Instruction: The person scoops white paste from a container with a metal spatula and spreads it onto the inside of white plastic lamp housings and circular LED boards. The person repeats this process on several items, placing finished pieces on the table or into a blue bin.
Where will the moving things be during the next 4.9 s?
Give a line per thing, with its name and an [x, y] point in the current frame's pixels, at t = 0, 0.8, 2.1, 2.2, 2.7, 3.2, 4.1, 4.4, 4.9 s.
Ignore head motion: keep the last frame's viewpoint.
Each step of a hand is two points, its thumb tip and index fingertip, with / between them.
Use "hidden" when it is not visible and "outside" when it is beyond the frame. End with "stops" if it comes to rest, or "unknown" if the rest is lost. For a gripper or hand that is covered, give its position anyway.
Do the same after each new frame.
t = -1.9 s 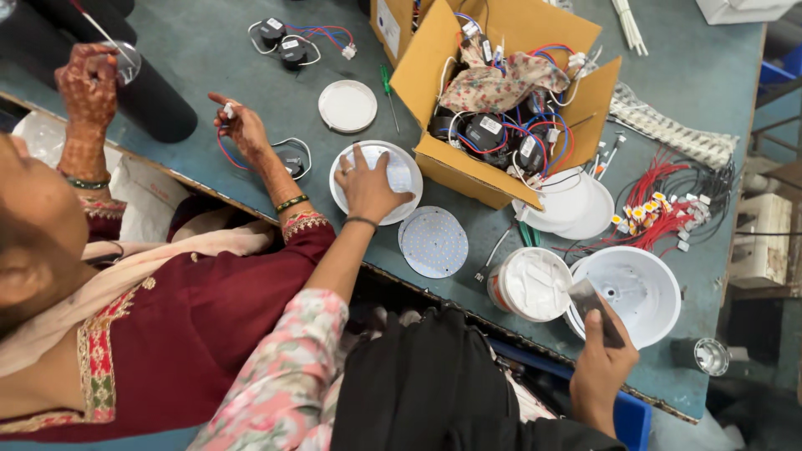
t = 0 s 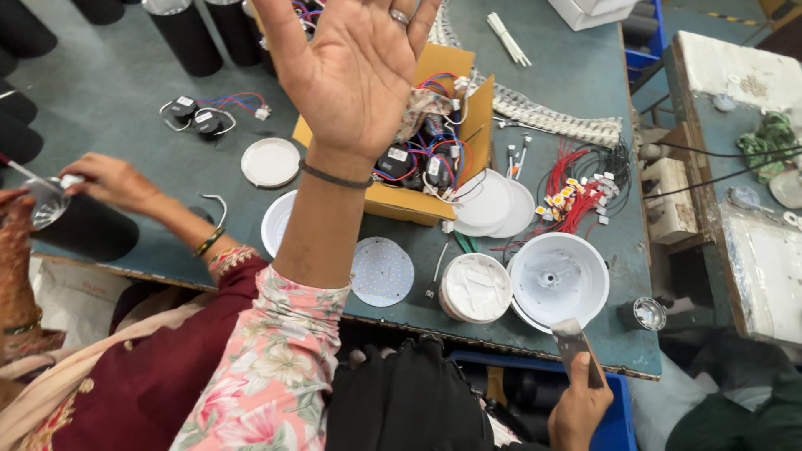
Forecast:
flat metal spatula: [578, 351] outside [511, 268] [507, 263] [485, 258] [482, 263] [531, 265] [509, 257] [429, 251]
white plastic lamp housing: [559, 279] [542, 283] [381, 299] [382, 301] [381, 277] [386, 295] [394, 283] [414, 288] [419, 282]
right hand: [583, 355]/[578, 341] outside [511, 269]/[511, 265] [510, 265]/[511, 265] [489, 260]/[488, 258] [476, 264]/[482, 260] [529, 263]/[529, 256] [511, 260]/[507, 253] [427, 253]/[434, 256]

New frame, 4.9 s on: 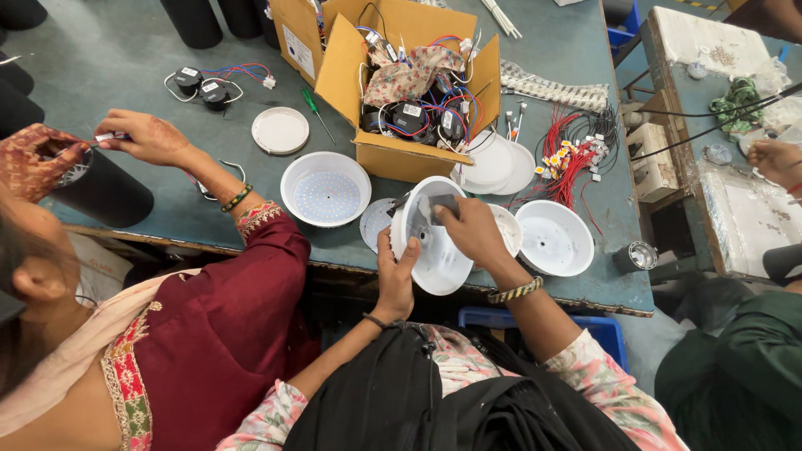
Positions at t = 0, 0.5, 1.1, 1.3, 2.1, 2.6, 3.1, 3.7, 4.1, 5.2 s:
flat metal spatula: [439, 208] [407, 231] [421, 261] [441, 268] [456, 216] [458, 210] [428, 223] [450, 190] [398, 164] [421, 177]
white plastic lamp housing: [432, 236] [431, 230] [429, 228] [430, 240] [437, 245] [436, 214] [417, 193] [402, 187] [413, 189] [409, 187]
left hand: [413, 240]/[408, 224] [385, 233]/[400, 217] [381, 204]/[402, 205] [396, 202]/[415, 209] [409, 212]/[414, 214] [396, 208]/[405, 189] [397, 231]/[377, 195] [379, 224]/[359, 190] [376, 224]/[366, 192] [365, 218]/[362, 188]
right hand: [438, 209]/[443, 213] [412, 245]/[399, 223] [445, 284]/[420, 271] [462, 285]/[436, 273] [484, 233]/[453, 222] [473, 244]/[457, 213] [427, 241]/[422, 213] [442, 198]/[442, 183] [401, 198]/[395, 166] [427, 199]/[422, 176]

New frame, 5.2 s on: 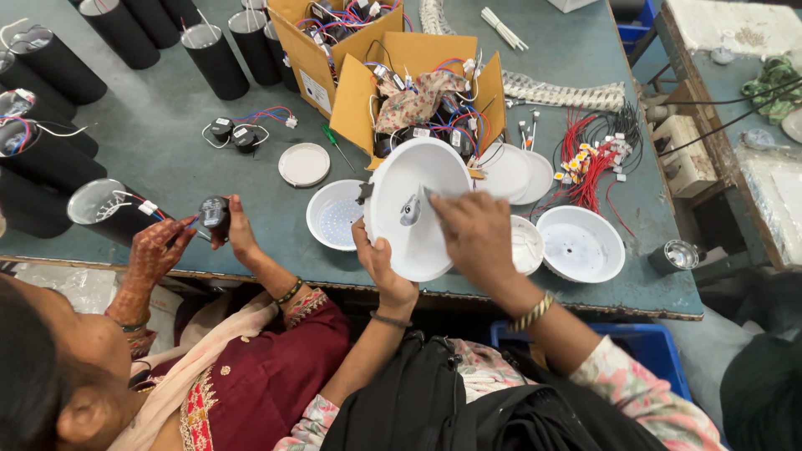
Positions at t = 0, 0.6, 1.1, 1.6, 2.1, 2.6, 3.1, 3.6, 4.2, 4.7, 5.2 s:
flat metal spatula: [430, 198] [422, 199] [400, 205] [432, 238] [403, 233] [436, 252] [427, 250] [421, 244] [447, 198] [453, 189] [428, 196]
white plastic lamp housing: [420, 208] [423, 208] [422, 208] [420, 213] [434, 216] [439, 218] [440, 218] [441, 220] [442, 223] [436, 205] [433, 207]
left hand: [379, 241]/[377, 213] [387, 243]/[380, 212] [371, 223]/[381, 206] [363, 217]/[379, 212] [375, 214]/[390, 211] [385, 188]/[416, 184] [389, 187]/[419, 186] [392, 190]/[420, 189] [394, 194]/[414, 195] [393, 207]/[399, 194] [390, 221]/[392, 202]
right hand: [438, 218]/[430, 197] [428, 222]/[421, 197] [432, 225]/[408, 210] [455, 245]/[432, 237] [416, 254]/[397, 233] [478, 265]/[441, 257] [464, 257]/[429, 252] [455, 259]/[424, 252] [479, 211]/[449, 201] [459, 215]/[445, 193] [441, 227]/[422, 204]

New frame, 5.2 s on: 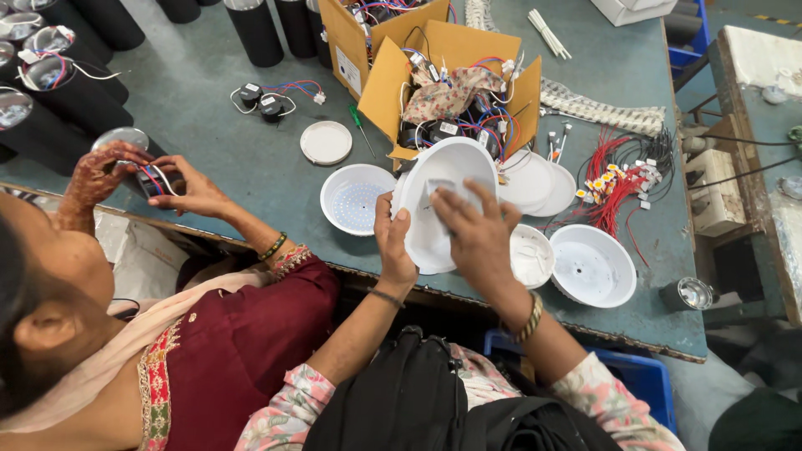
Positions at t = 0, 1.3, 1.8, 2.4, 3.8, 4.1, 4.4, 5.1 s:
flat metal spatula: [444, 194] [468, 275] [523, 292] [532, 308] [554, 325] [563, 328] [599, 257] [569, 228]
white plastic lamp housing: [446, 205] [435, 256] [380, 230] [363, 207] [355, 210] stops
circular LED board: [437, 265] [437, 265] [437, 265] [437, 265] [436, 257] [444, 252] [519, 304] [511, 273]
left hand: [400, 214]/[405, 194] [381, 244]/[397, 238] [329, 218]/[340, 219] [320, 194]/[312, 187] [460, 292]/[457, 240] [467, 291]/[469, 230] [515, 363]/[547, 288] [515, 329]/[550, 319]
right hand: [452, 227]/[435, 201] [492, 294]/[465, 275] [536, 298]/[529, 285] [546, 312]/[536, 303] [569, 330]/[559, 320] [583, 331]/[571, 317] [631, 285]/[624, 245] [606, 249]/[593, 210]

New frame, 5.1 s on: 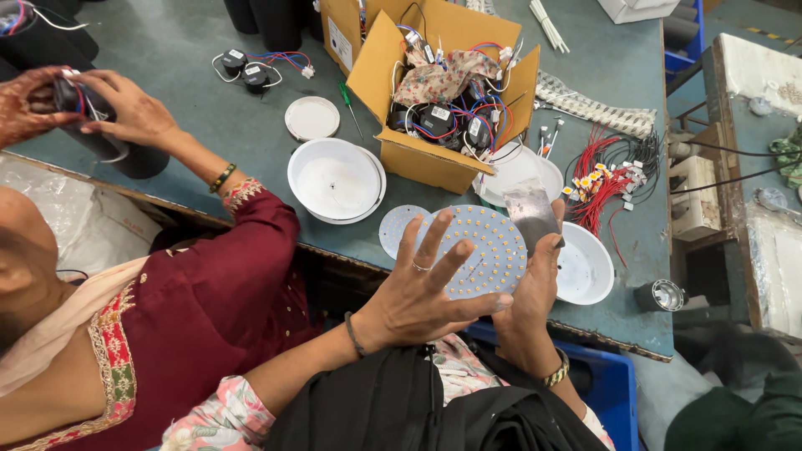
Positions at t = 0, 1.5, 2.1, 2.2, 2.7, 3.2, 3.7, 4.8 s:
flat metal spatula: [533, 218] [560, 250] [603, 272] [602, 265] [555, 257] [542, 255] [515, 244] [551, 331]
circular LED board: [472, 254] [488, 303] [521, 325] [518, 316] [492, 313] [466, 312] [405, 304] [407, 302]
left hand: [476, 309]/[505, 299] [490, 373]/[483, 355] [511, 397]/[512, 373] [510, 392]/[508, 367] [495, 381]/[502, 334] [407, 307]/[433, 314] [359, 311]/[384, 306] [367, 307]/[369, 292]
right hand: [563, 239]/[557, 203] [599, 275]/[588, 228] [645, 306]/[636, 254] [643, 299]/[633, 248] [592, 282]/[578, 244] [582, 276]/[571, 237] [549, 259]/[541, 224] [578, 343]/[562, 320]

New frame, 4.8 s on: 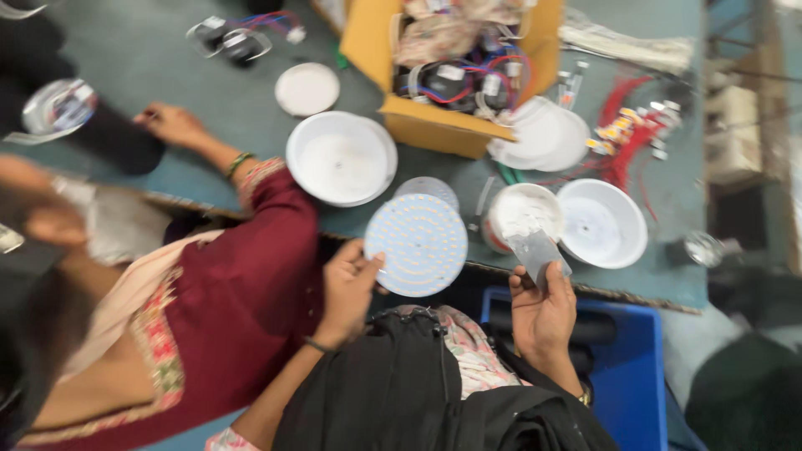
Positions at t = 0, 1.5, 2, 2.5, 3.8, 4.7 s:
flat metal spatula: [539, 257] [561, 285] [565, 243] [590, 193] [567, 174] [580, 194]
circular LED board: [416, 244] [437, 56] stops
circular LED board: [426, 192] [408, 228] [435, 223] [507, 261] [487, 215] [481, 219]
left hand: [383, 252]/[383, 240] [410, 275]/[441, 217] [404, 218]/[459, 151] [486, 348]/[530, 293] [471, 287]/[424, 192] [468, 206]/[445, 166]
right hand: [560, 264]/[548, 247] [582, 305]/[569, 293] [590, 257]/[578, 239] [614, 220]/[560, 189] [582, 191]/[588, 156] [566, 244]/[597, 208]

